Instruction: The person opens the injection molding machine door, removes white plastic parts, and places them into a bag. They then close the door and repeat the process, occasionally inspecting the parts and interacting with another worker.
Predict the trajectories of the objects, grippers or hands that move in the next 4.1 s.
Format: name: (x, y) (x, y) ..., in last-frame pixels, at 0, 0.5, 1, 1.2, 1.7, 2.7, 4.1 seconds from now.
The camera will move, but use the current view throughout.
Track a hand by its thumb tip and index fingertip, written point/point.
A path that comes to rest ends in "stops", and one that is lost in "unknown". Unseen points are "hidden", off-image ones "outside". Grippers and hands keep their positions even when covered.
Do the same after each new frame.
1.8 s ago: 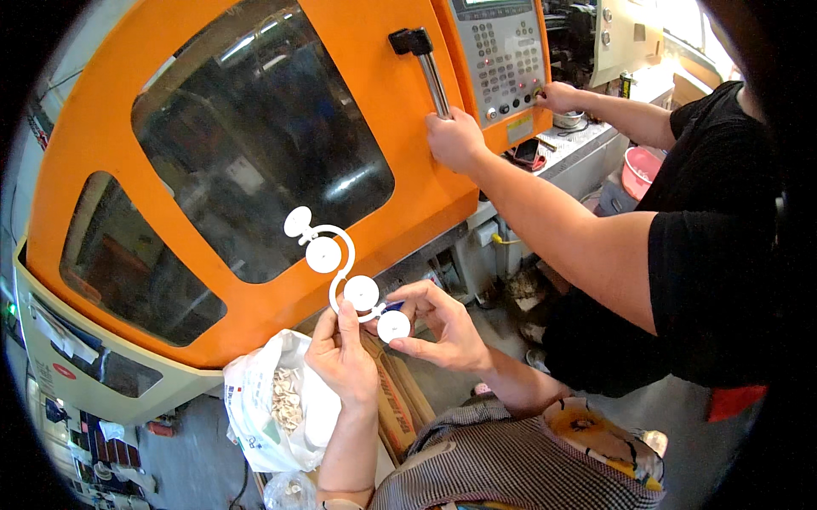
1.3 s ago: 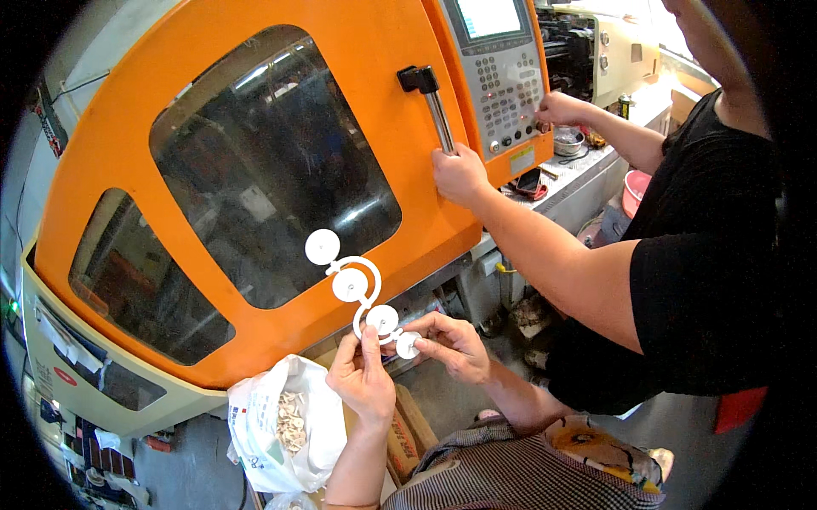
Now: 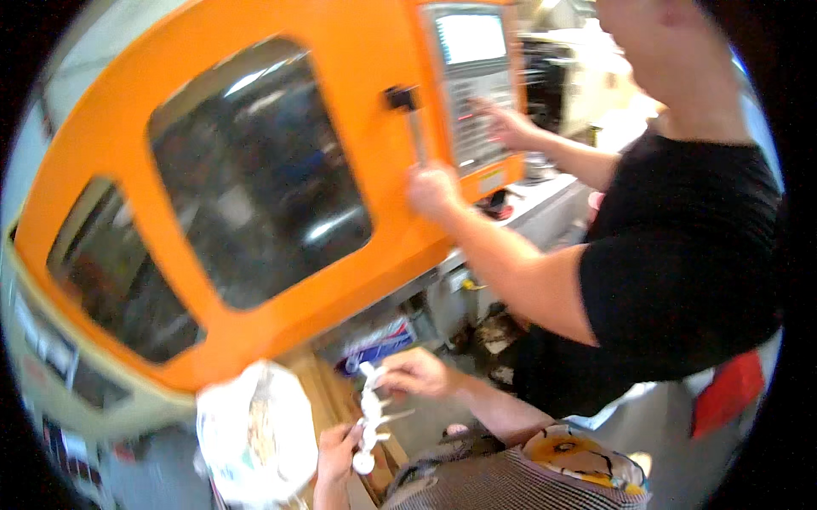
white S-shaped plastic runner: (374, 421) (332, 489) (289, 487) (294, 481) (299, 484) (303, 489) (306, 506)
white plastic disc: (375, 377) (321, 417) hidden hidden hidden hidden hidden
white plastic disc: (370, 405) (334, 478) (277, 476) (281, 468) hidden hidden hidden
white plastic disc: (369, 436) (336, 500) (308, 495) (311, 492) (308, 492) (302, 490) (308, 506)
white plastic disc: (364, 462) (346, 486) outside (326, 507) (311, 501) hidden hidden
left hand: (361, 430)/(366, 433) (331, 504)/(330, 507) (296, 496)/(304, 495) (298, 493)/(303, 488) (323, 497)/(327, 491) (315, 506)/(313, 501) outside
right hand: (382, 382)/(375, 384) (315, 415)/(327, 416) (278, 477)/(257, 479) (280, 467)/(269, 469) (311, 495)/(287, 494) (280, 474)/(273, 473) (306, 422)/(299, 417)

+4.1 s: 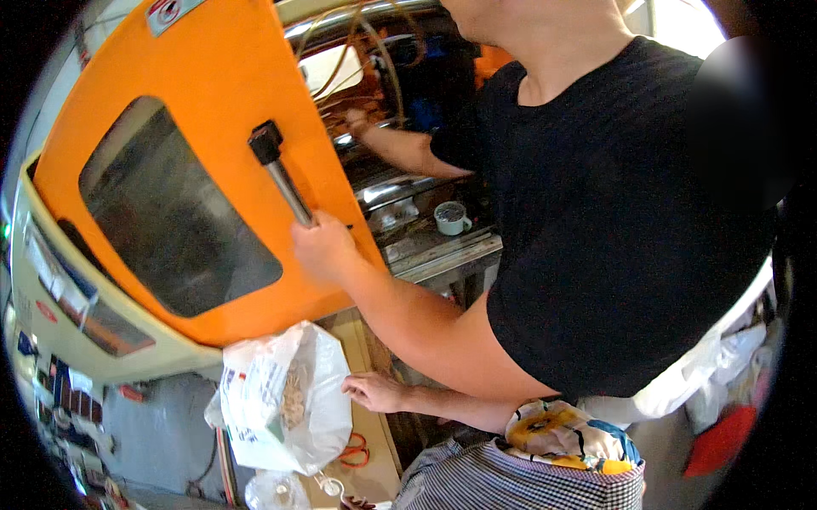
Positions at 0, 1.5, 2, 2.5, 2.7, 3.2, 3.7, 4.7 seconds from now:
white S-shaped plastic runner: (329, 487) outside outside outside outside outside outside outside
white plastic disc: (332, 487) hidden outside outside outside outside outside hidden
left hand: (340, 499)/(354, 498) outside outside outside outside outside outside outside
right hand: (353, 400)/(345, 393) outside (311, 409)/(323, 414) outside outside outside outside outside

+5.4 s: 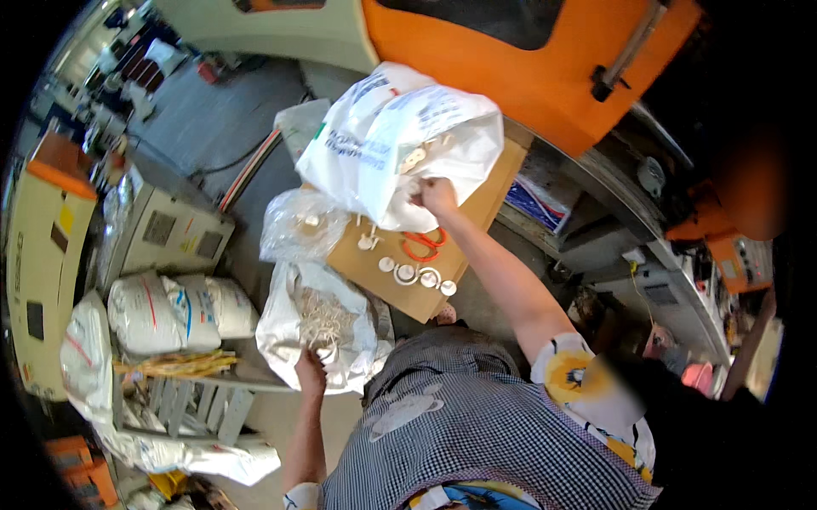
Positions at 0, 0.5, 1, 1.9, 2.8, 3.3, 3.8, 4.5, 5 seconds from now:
handful of small metal inserts: hidden hidden hidden hidden (632, 152) (627, 124) (624, 117) (624, 113) (625, 107)
left hand: (314, 350)/(319, 355) (300, 312)/(298, 310) (477, 237)/(477, 230) (599, 191)/(604, 187) (627, 139)/(635, 148) (615, 111)/(622, 116) (622, 102)/(625, 110) (619, 98)/(625, 106) (629, 99)/(630, 100)
right hand: (413, 186)/(411, 193) (501, 219)/(500, 213) (647, 188)/(649, 183) (642, 176)/(641, 170) (640, 159)/(638, 151) (640, 128)/(639, 120) (630, 34)/(628, 32) (609, 21)/(608, 23) (610, 29)/(608, 20)

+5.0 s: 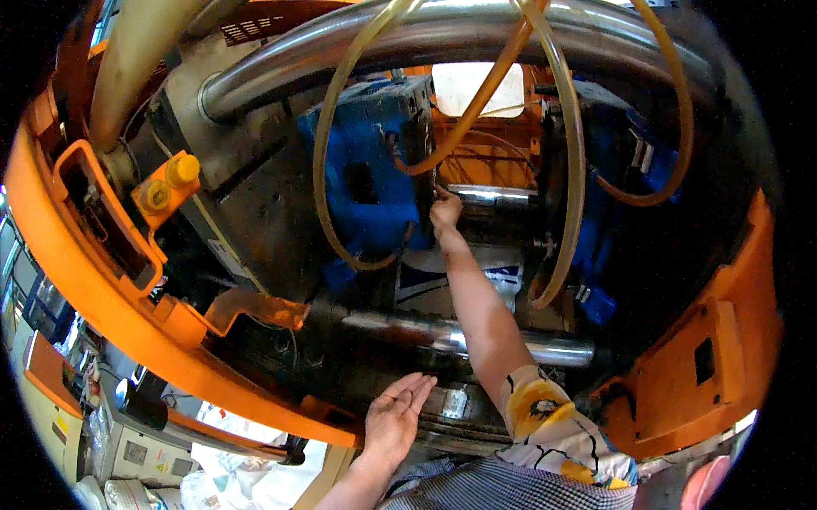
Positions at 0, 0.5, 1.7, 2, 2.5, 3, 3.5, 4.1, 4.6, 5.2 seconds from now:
left hand: (408, 389)/(420, 378) (382, 371)/(407, 369) (405, 379)/(422, 386) (398, 381)/(415, 387) (401, 380)/(419, 387) (396, 384)/(414, 383) (377, 371)/(387, 373) (389, 370)/(409, 375) (394, 386)/(412, 395) (396, 382)/(413, 391)
right hand: (440, 202)/(437, 186) (418, 240)/(416, 232) (447, 179)/(451, 182) (433, 170)/(434, 172) (438, 167)/(439, 169) (436, 183)/(434, 172) (398, 255)/(396, 251) (432, 240)/(428, 239) (435, 153)/(435, 147) (432, 151)/(435, 147)

